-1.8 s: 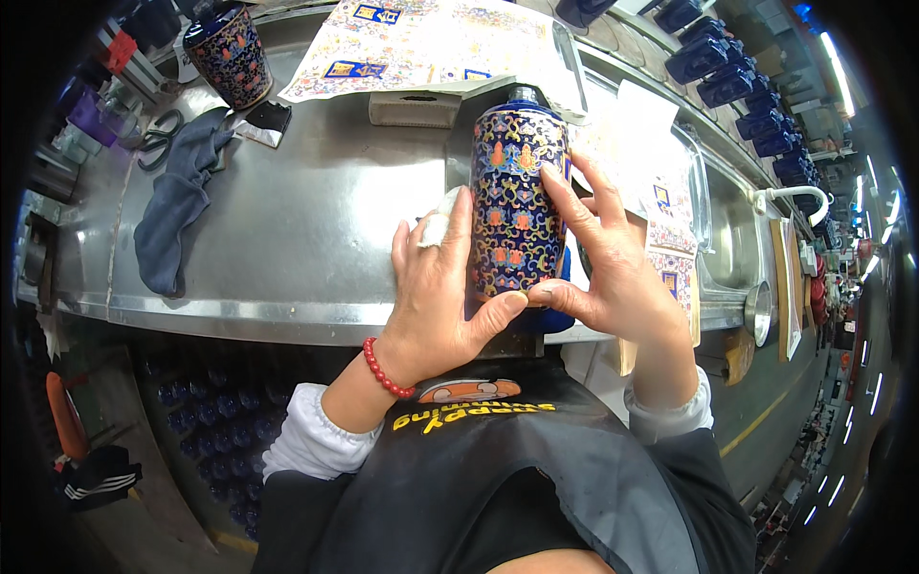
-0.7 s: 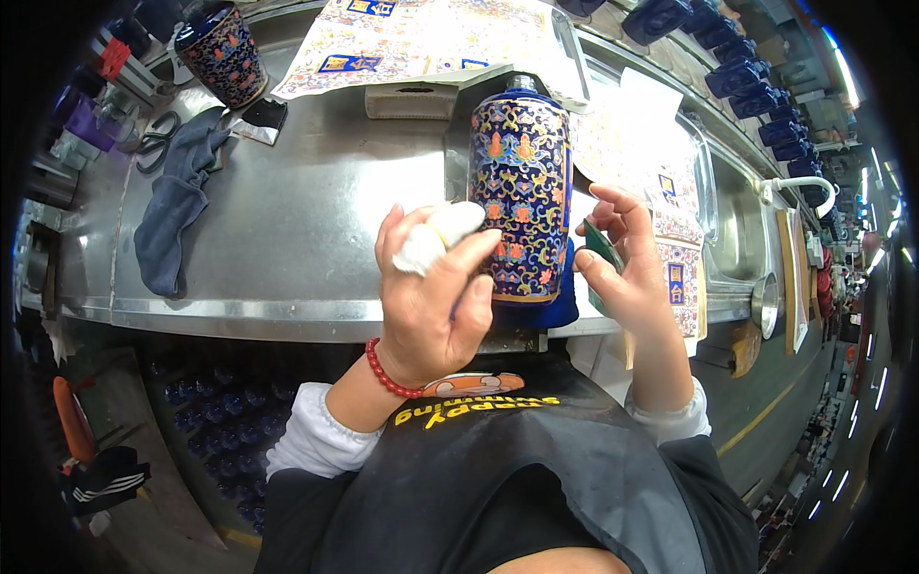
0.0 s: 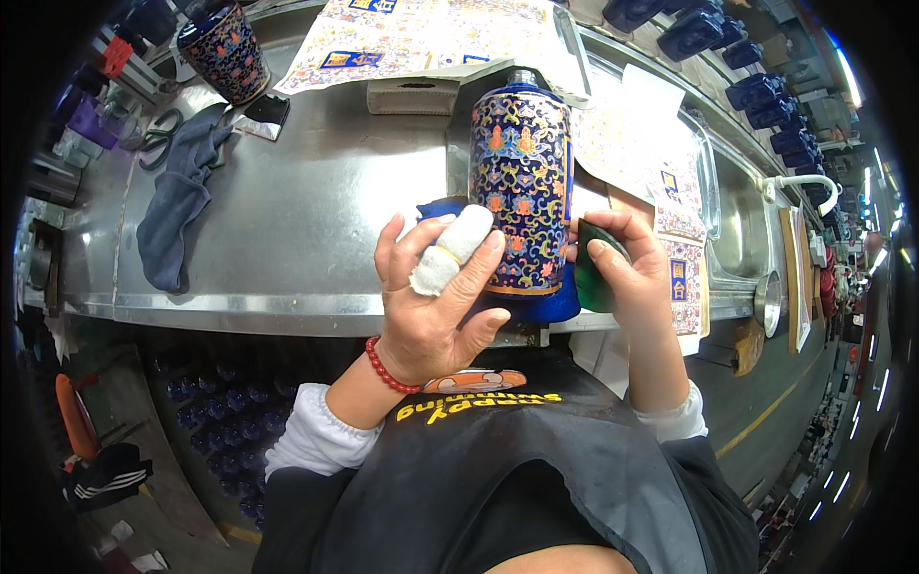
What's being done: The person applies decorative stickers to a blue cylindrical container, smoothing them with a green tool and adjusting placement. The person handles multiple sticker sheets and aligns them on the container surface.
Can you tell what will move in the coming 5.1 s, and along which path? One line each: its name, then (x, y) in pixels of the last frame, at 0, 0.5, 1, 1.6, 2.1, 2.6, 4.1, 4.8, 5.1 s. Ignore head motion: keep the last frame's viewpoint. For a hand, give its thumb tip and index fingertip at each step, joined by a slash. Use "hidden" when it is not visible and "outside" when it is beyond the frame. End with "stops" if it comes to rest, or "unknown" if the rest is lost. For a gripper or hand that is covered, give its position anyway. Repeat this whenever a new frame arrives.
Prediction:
green flat squeegee: (597, 265) (598, 263) hidden hidden hidden hidden hidden (588, 245) (621, 233)
left hand: (511, 313)/(493, 239) (514, 324)/(506, 263) (509, 311)/(478, 215) (510, 293)/(467, 197) (538, 273)/(474, 161) (538, 275)/(517, 171) (537, 279)/(527, 190) (538, 274)/(527, 185) (538, 274)/(523, 182)
right hand: (591, 244)/(584, 221) (596, 237)/(587, 204) (534, 261)/(549, 173) (543, 266)/(563, 169) (546, 257)/(557, 161) (546, 228)/(550, 139) (532, 204)/(529, 112) (583, 224)/(581, 201) (624, 185)/(628, 177)

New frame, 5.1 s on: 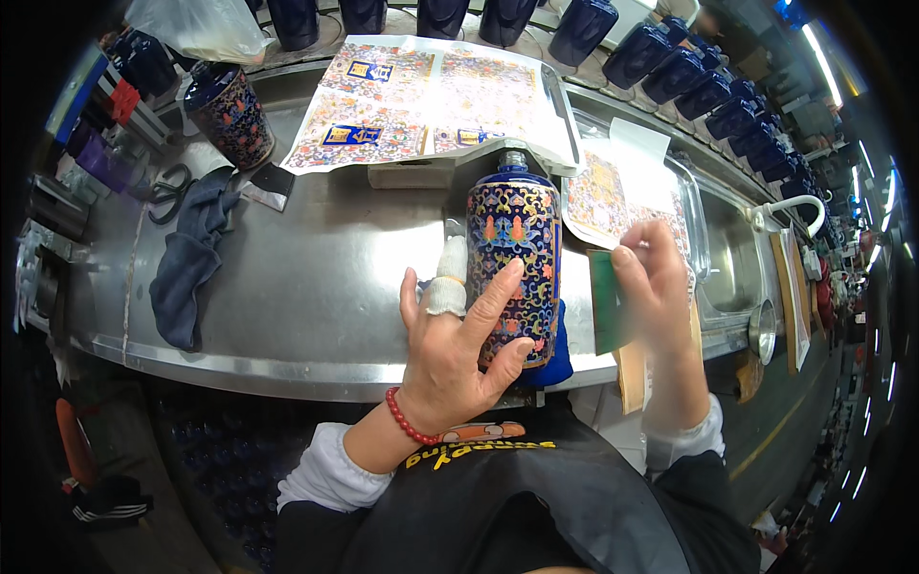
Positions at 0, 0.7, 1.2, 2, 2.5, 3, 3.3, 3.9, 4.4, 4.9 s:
green flat squeegee: (609, 298) (564, 260) stops
left hand: (531, 346)/(515, 264) (560, 375)/(533, 286) (556, 359)/(484, 244) (538, 359)/(490, 258) (553, 387)/(490, 257) (550, 361)/(480, 219) (543, 357)/(477, 217) (543, 378)/(483, 238) (516, 413)/(479, 286) (510, 427)/(489, 329)
right hand: (610, 252)/(614, 244) (553, 235)/(557, 209) (553, 237)/(557, 211) (554, 239)/(557, 212) (555, 239)/(558, 213) (554, 241)/(559, 213) (553, 240)/(558, 214) (554, 237)/(557, 211) (553, 230)/(557, 209) (553, 229)/(559, 204)

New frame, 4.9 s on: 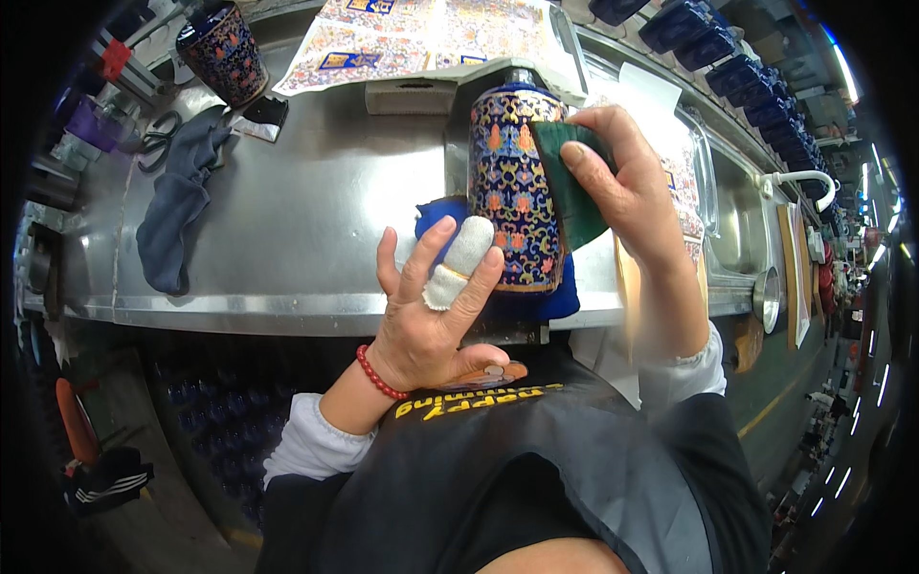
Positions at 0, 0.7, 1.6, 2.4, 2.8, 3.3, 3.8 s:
green flat squeegee: (573, 179) (571, 179) (585, 148) (588, 174) (588, 188) (575, 234) (578, 229)
left hand: (513, 363)/(491, 254) (498, 384)/(494, 311) (545, 319)/(506, 190) (546, 202)/(505, 94) (516, 300)/(503, 183) (525, 279)/(506, 148) (525, 283)/(509, 149)
right hand: (563, 148)/(568, 126) (562, 145)/(565, 126) (591, 186)/(588, 132) (559, 173)/(564, 115) (565, 206)/(577, 138) (536, 272)/(558, 155) (541, 280)/(563, 150)

